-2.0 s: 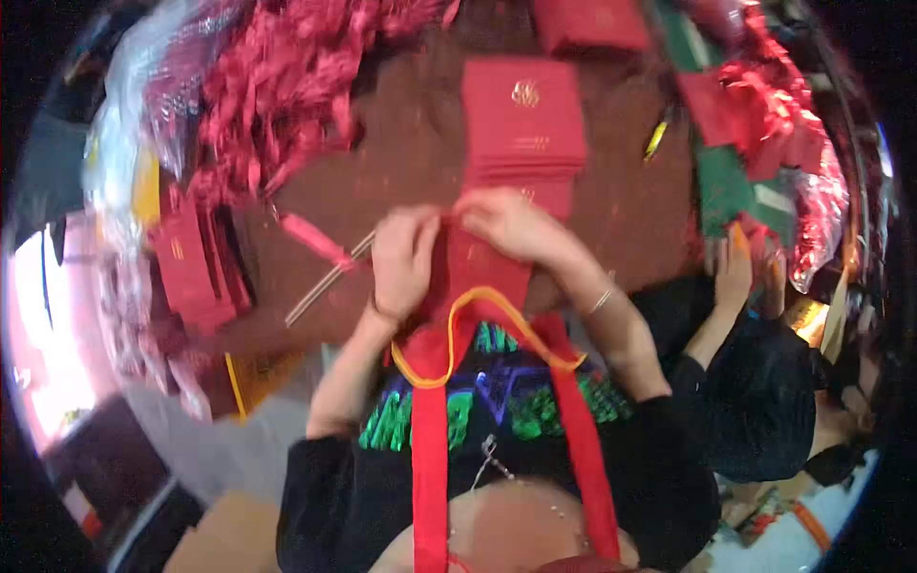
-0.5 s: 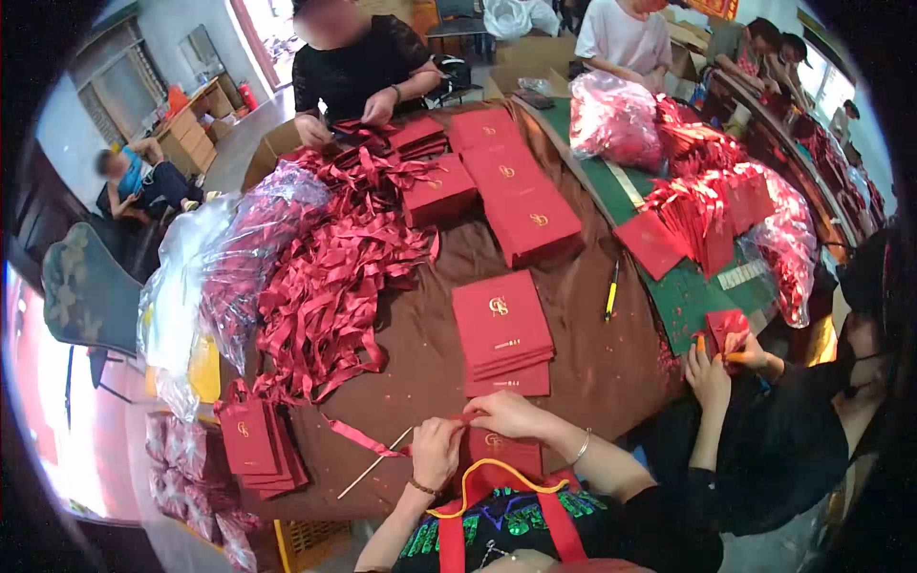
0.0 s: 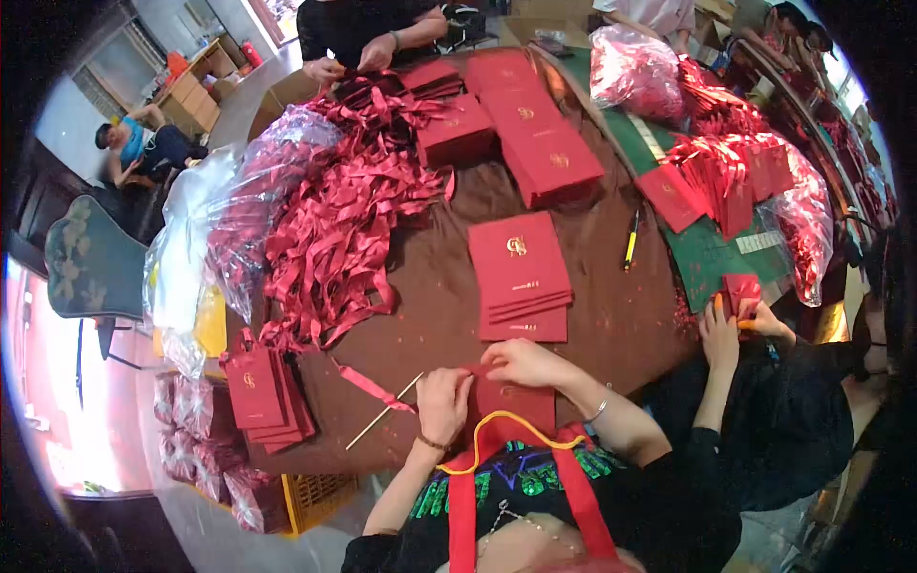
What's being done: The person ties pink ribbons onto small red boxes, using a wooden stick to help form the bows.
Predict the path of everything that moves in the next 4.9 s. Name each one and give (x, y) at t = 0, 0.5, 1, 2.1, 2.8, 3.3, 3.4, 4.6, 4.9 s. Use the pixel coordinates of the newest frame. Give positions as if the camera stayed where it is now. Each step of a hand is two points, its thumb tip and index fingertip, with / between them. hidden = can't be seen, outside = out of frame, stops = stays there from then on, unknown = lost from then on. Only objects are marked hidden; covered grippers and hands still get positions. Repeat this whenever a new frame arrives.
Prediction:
left hand: (468, 380)/(465, 375) (478, 378)/(472, 374) (477, 377)/(469, 380) (482, 376)/(474, 380) (483, 375)/(475, 379) (483, 372)/(474, 376) (484, 374)/(476, 378) (493, 389)/(484, 376) (479, 385)/(478, 381)

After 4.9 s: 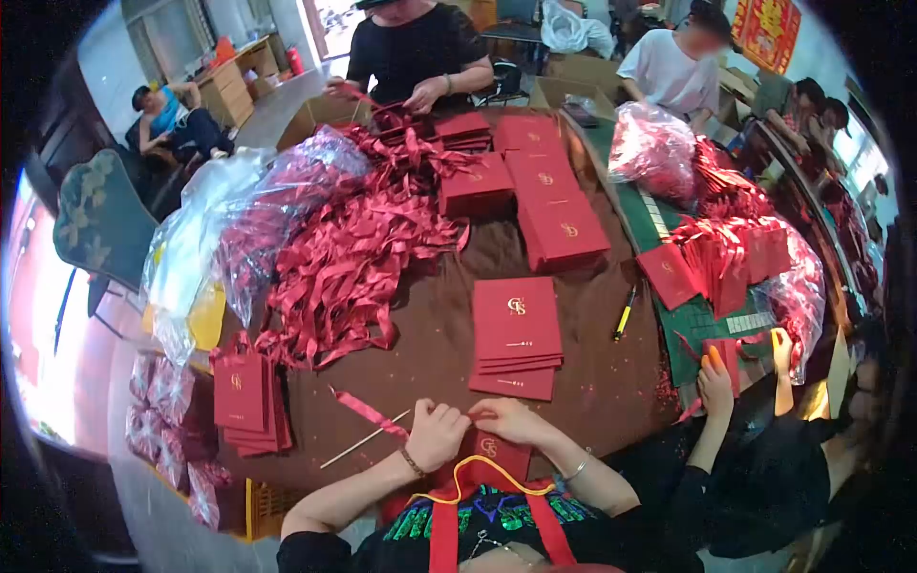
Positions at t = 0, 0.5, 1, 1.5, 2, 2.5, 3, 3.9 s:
red paper gift bag with gold logo: (490, 453) (488, 457) (476, 470) (471, 460) (475, 450) (486, 447) (477, 445) (472, 440)
pink satin ribbon: (384, 421) (382, 423) (410, 443) (443, 429) (446, 443) (430, 429) (409, 425) (410, 424)
left hand: (462, 429)/(462, 426) (465, 430)/(457, 417) (459, 437)/(452, 441) (437, 375)/(438, 373) (448, 423)/(444, 420) (429, 442)/(437, 418) (361, 463)/(373, 435) (470, 425)/(469, 420)
right hand: (478, 423)/(472, 413) (473, 430)/(476, 418) (466, 447)/(468, 438) (471, 442)/(472, 431) (509, 440)/(513, 423) (517, 431)/(518, 423) (509, 425)/(510, 415) (491, 424)/(487, 415)

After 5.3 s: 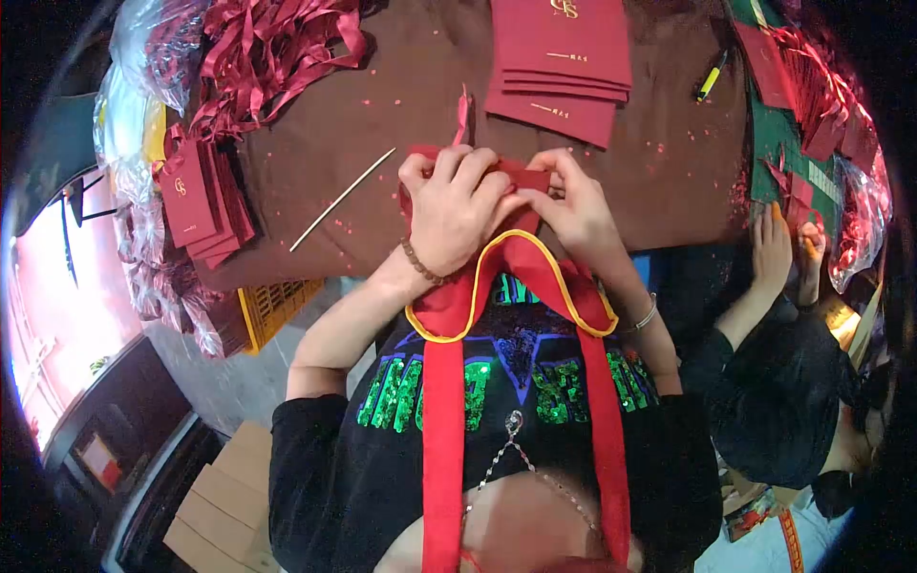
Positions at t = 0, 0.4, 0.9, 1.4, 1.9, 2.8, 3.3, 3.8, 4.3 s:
red paper gift bag with gold logo: (494, 205) (463, 222) (454, 224) (454, 219) (452, 219) (455, 198) (486, 170) (471, 175) (480, 185)
pink satin ribbon: (408, 193) (441, 233) (430, 247) (432, 240) (443, 242) (534, 96) (492, 63) (494, 77) (500, 80)
pink satin ribbon: hidden hidden hidden hidden hidden hidden hidden (379, 131) (330, 159)
left hand: (509, 191)/(500, 185) (481, 161)/(479, 156) (474, 182)/(467, 182) (482, 174)/(473, 180) (461, 126)/(458, 136) (478, 130)/(479, 103) (373, 66)/(346, 60) (353, 157)/(368, 140) (429, 112)/(433, 96)
right hand: (528, 193)/(532, 171) (508, 203)/(518, 178) (482, 201)/(506, 167) (486, 196)/(502, 170) (500, 201)/(494, 178) (520, 136)/(515, 103) (543, 160)/(548, 145) (482, 148)/(474, 121) (476, 148)/(478, 115)

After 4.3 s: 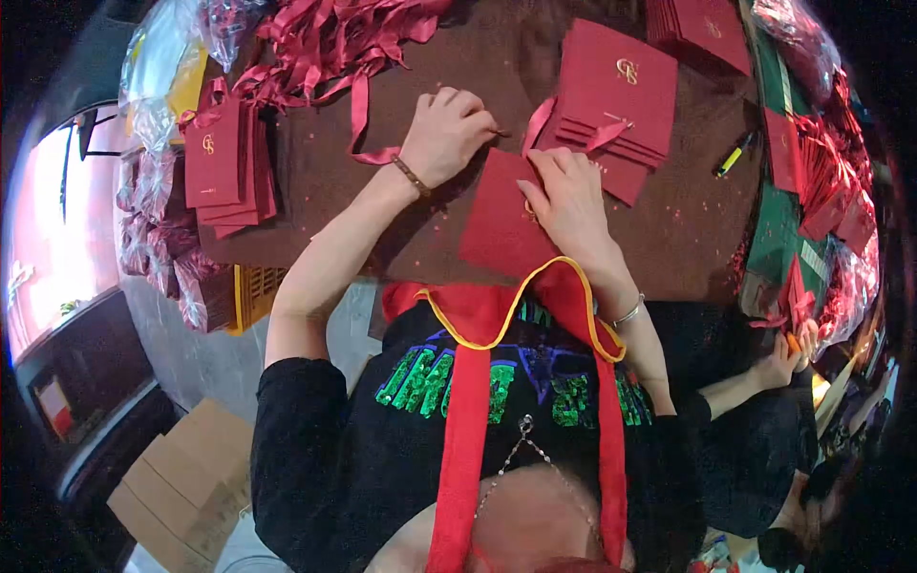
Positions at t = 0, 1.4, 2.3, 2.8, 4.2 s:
red paper gift bag with gold logo: (521, 218) (525, 238) stops
pink satin ribbon: (562, 126) (556, 144) (560, 147) stops
pink satin ribbon: (380, 158) (402, 183) (400, 184) (402, 193) (402, 194)
left hand: (486, 138)/(494, 123) (519, 191)/(515, 188) (517, 185)/(510, 181) (521, 196)/(516, 192) (514, 200)/(514, 191)
right hand: (525, 183)/(534, 154) (541, 200)/(538, 181) (542, 208)/(540, 188) (541, 209)/(536, 193) (536, 214)/(544, 191)

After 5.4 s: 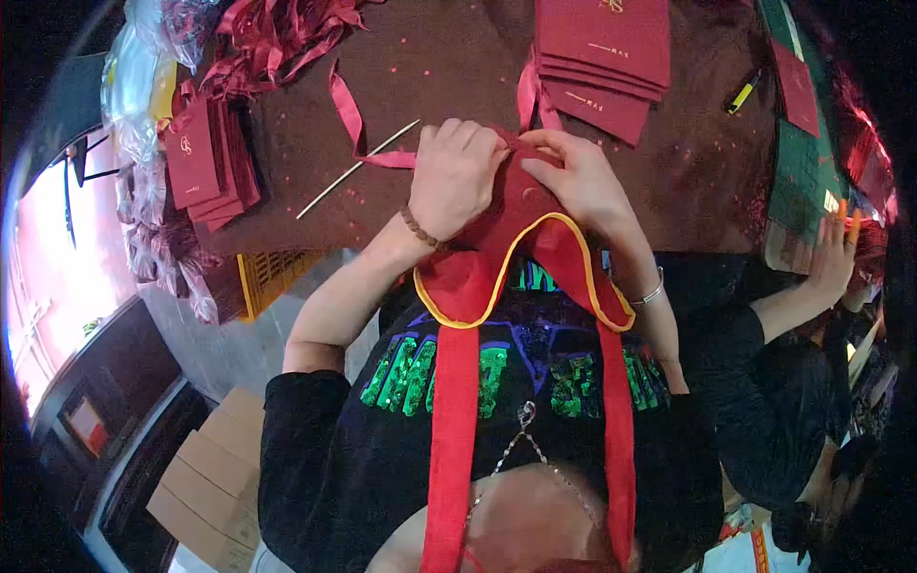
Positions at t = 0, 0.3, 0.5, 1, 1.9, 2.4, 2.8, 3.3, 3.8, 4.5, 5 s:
red paper gift bag with gold logo: (517, 196) (518, 197) (517, 197) (521, 196) (514, 193) (515, 193) (517, 194) (519, 197) (522, 199) (515, 192) (493, 187)
pink satin ribbon: (534, 95) (534, 95) (535, 95) (537, 95) (537, 92) (537, 92) (535, 93) (535, 93) (536, 93) (523, 88) (498, 85)
pink satin ribbon: (372, 158) (374, 157) (372, 158) (377, 158) (372, 159) (368, 163) (376, 161) (378, 160) (378, 156) (369, 164) (354, 169)
left hand: (501, 154)/(493, 152) (503, 160)/(492, 157) (498, 153)/(488, 150) (508, 158)/(495, 154) (498, 150)/(483, 147) (495, 152)/(487, 148) (502, 146)/(494, 142) (507, 147)/(496, 143) (507, 155)/(498, 153) (498, 152)/(489, 147) (470, 148)/(462, 144)
right hand: (527, 165)/(525, 144) (529, 166)/(526, 145) (533, 159)/(526, 147) (535, 164)/(528, 143) (524, 165)/(524, 136) (525, 160)/(526, 136) (526, 164)/(523, 141) (524, 163)/(522, 143) (529, 168)/(526, 143) (521, 151)/(518, 135) (486, 151)/(481, 130)

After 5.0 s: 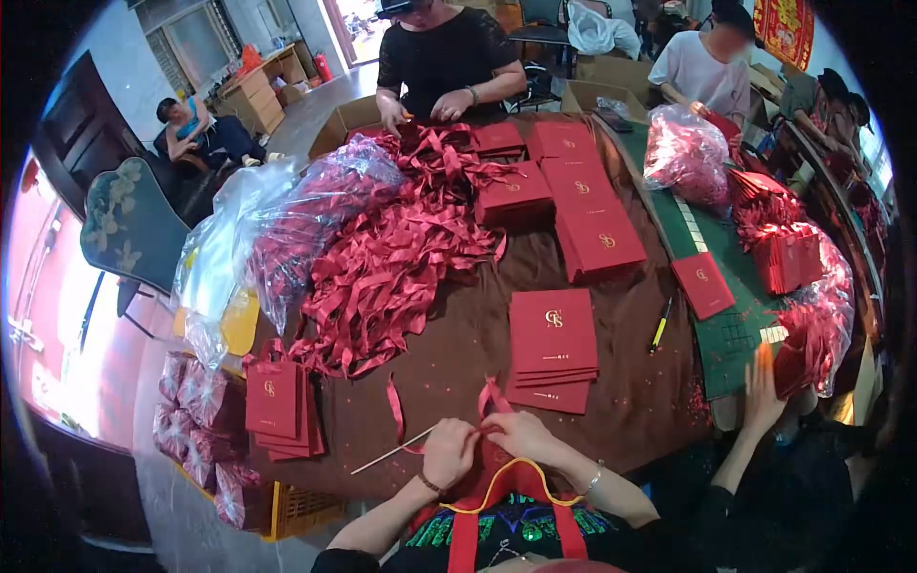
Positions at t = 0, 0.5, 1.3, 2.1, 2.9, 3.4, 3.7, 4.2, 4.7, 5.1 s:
red paper gift bag with gold logo: (493, 458) (488, 465) (497, 463) (499, 464) (493, 472) (488, 472) (484, 477) (488, 467) (501, 463) (504, 462)
pink satin ribbon: (405, 446) (396, 448) (402, 445) (407, 445) (404, 445) (427, 454) (428, 456) (436, 420) (445, 420) (433, 452)
left hand: (477, 436)/(472, 434) (473, 441)/(469, 437) (482, 441)/(476, 441) (483, 456)/(480, 443) (486, 446)/(479, 437) (483, 441)/(480, 440) (485, 449)/(477, 450) (473, 406)/(475, 400) (482, 434)/(468, 384) (415, 462)/(442, 421)
right hand: (487, 437)/(484, 424) (489, 443)/(490, 428) (499, 442)/(500, 430) (500, 447)/(497, 435) (491, 451)/(488, 436) (488, 458)/(490, 442) (486, 462)/(487, 445) (490, 446)/(490, 434) (533, 455)/(534, 436) (539, 450)/(541, 431)

